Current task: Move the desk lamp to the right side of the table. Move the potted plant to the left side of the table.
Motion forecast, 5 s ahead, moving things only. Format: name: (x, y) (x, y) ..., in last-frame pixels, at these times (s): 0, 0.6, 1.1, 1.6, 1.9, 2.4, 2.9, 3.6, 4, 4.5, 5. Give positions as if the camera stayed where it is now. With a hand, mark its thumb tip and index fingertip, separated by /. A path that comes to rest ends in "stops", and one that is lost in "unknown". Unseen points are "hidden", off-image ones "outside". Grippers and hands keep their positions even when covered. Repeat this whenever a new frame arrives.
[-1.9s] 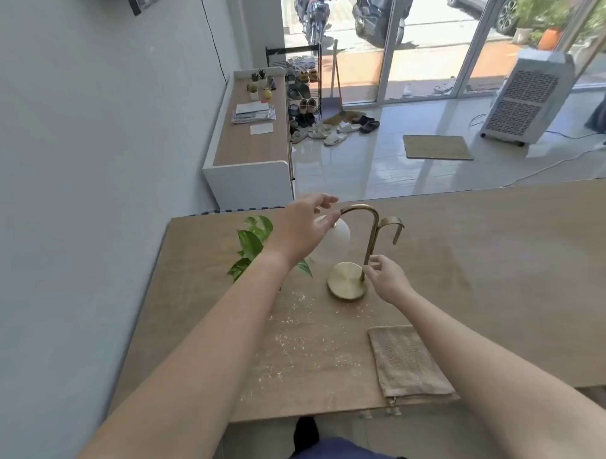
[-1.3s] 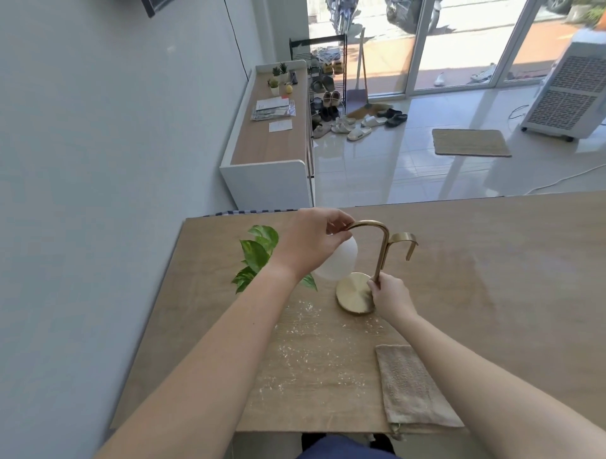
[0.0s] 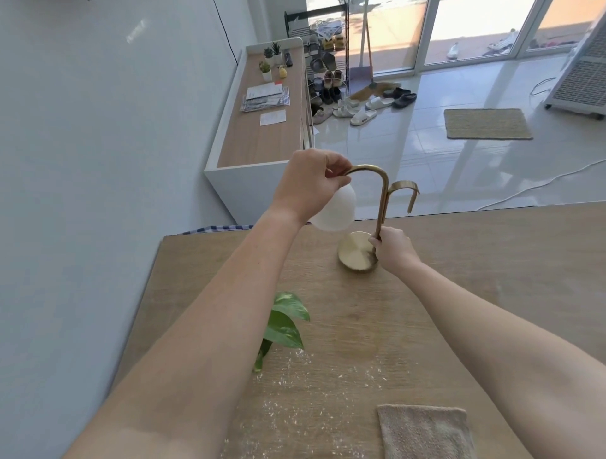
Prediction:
brass desk lamp with white shade: (383, 203) (378, 208) (378, 216) stops
green plant in black pot: (279, 326) (279, 326) (279, 326) (279, 326) (279, 326) (249, 329) (236, 303) (222, 278) (225, 262) (241, 236) (252, 228)
left hand: (346, 181)/(349, 170) (340, 184)/(343, 172) (283, 246)/(279, 228) (164, 398)/(179, 384) (197, 363)/(220, 359) (200, 345)/(229, 340) (175, 333)/(211, 322) (152, 311)/(204, 297) (162, 290)/(208, 284) (197, 253)/(224, 251) (218, 242)/(235, 240)
right hand: (375, 237)/(375, 244) (372, 244)/(371, 245) (373, 280)/(367, 279) (315, 358)/(304, 353) (285, 354)/(276, 342) (262, 356)/(248, 339) (258, 328)/(243, 321) (247, 299)/(241, 297) (241, 280)/(247, 277) (257, 249)/(257, 252) (267, 242)/(268, 245)

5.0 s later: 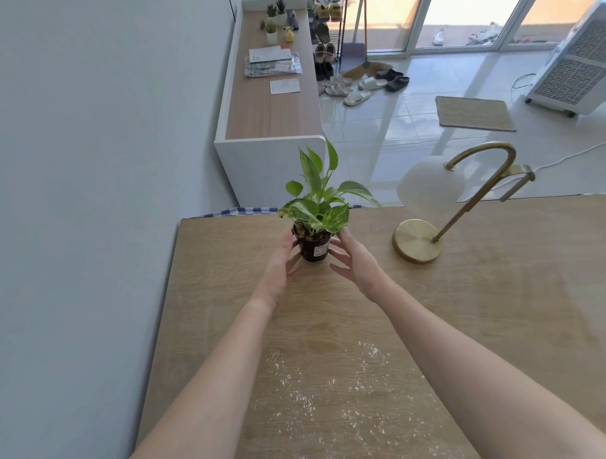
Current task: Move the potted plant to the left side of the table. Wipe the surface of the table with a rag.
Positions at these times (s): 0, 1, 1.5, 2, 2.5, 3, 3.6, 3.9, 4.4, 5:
green plant in black pot: (317, 211) (322, 227) stops
beige folded rag: (550, 454) (550, 454) (550, 454) outside (555, 437) (501, 372) (509, 361) (481, 312) (490, 371) outside
left hand: (291, 227)/(305, 225) (277, 281)/(280, 273) (271, 453)/(245, 417) outside/(262, 430) outside/(265, 427) outside/(265, 426) outside/(267, 425) stops
right hand: (340, 227)/(331, 230) (380, 270)/(371, 261) (467, 401)/(453, 370) outside/(495, 417) (506, 414)/(497, 376) (456, 356)/(450, 324) (472, 350)/(463, 319) (447, 299)/(444, 275) (450, 357)/(442, 326) outside/(459, 449)

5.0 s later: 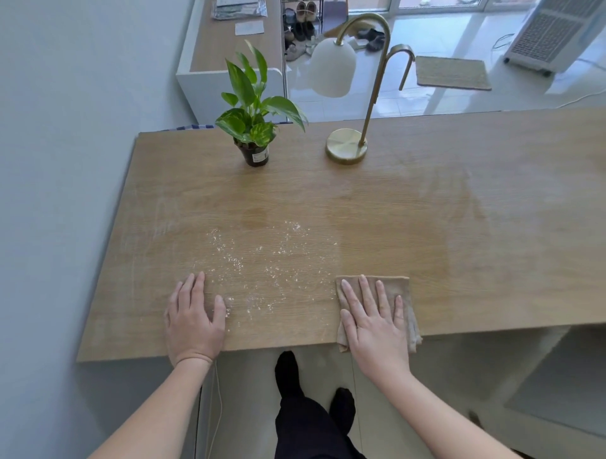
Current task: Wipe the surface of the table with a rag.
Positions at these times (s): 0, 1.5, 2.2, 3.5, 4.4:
beige folded rag: (377, 312) (342, 248) (407, 266) (319, 219) (317, 313)
right hand: (347, 312)/(349, 283) (318, 248)/(316, 225) (383, 253)/(384, 231) (296, 215)/(287, 210) (296, 338)/(282, 312)

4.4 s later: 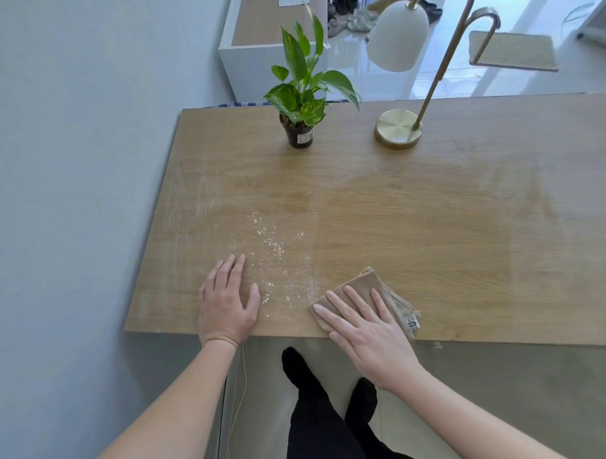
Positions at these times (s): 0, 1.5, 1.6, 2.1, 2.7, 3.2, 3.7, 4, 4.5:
beige folded rag: (366, 309) (331, 258) (329, 286) (387, 255) (387, 275) (345, 242) (327, 190) (269, 208) (261, 283)
left hand: (254, 285)/(240, 259) (252, 284)/(240, 257) (253, 284)/(240, 258) (252, 284)/(240, 257) (253, 285)/(240, 259) (245, 281)/(235, 256) (193, 270)/(180, 248) stops
right hand: (337, 330)/(324, 302) (296, 266)/(286, 244) (297, 297)/(285, 274) (356, 256)/(345, 235) (363, 285)/(346, 264) (320, 249)/(311, 227) (299, 180)/(298, 171) (243, 204)/(234, 201) (232, 290)/(221, 282)

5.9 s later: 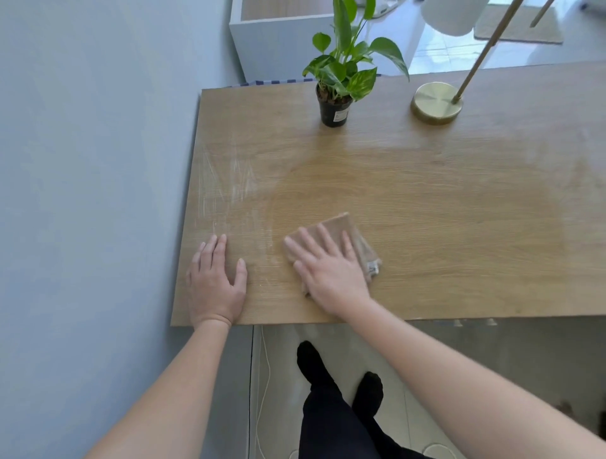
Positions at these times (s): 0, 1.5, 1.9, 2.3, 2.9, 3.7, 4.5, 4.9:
beige folded rag: (332, 254) (442, 265) (392, 268) (348, 184) (313, 221) (287, 132) (282, 101) (287, 140)
right hand: (297, 259)/(289, 236) (408, 244)/(427, 221) (369, 273)/(359, 246) (319, 178)/(320, 156) (283, 223)/(280, 198) (260, 127)/(258, 113) (258, 96)/(260, 82) (262, 137)/(262, 121)

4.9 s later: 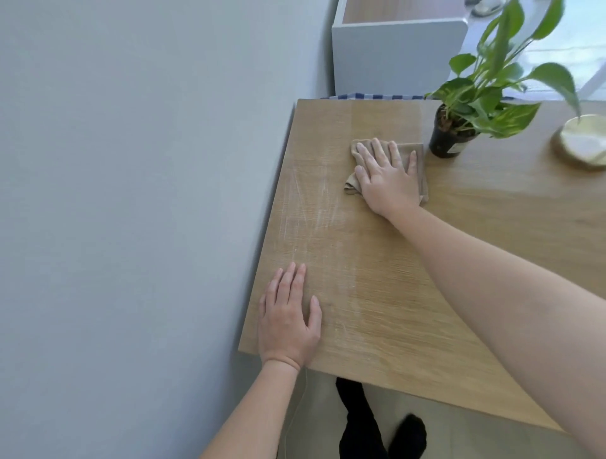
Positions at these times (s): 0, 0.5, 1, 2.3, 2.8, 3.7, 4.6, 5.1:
beige folded rag: (388, 170) (381, 288) (384, 353) (374, 356) (374, 350) (365, 341) (301, 314) (301, 302)
left hand: (313, 297)/(300, 266) (310, 298)/(300, 268) (305, 297)/(300, 268) (308, 299)/(299, 271) (408, 370)/(387, 325) (407, 350)/(372, 308) (328, 321)/(312, 286) (341, 300)/(313, 263)
right hand: (362, 165)/(363, 145) (349, 287)/(346, 255) (350, 360)/(342, 324) (433, 338)/(423, 302) (451, 340)/(443, 303) stops

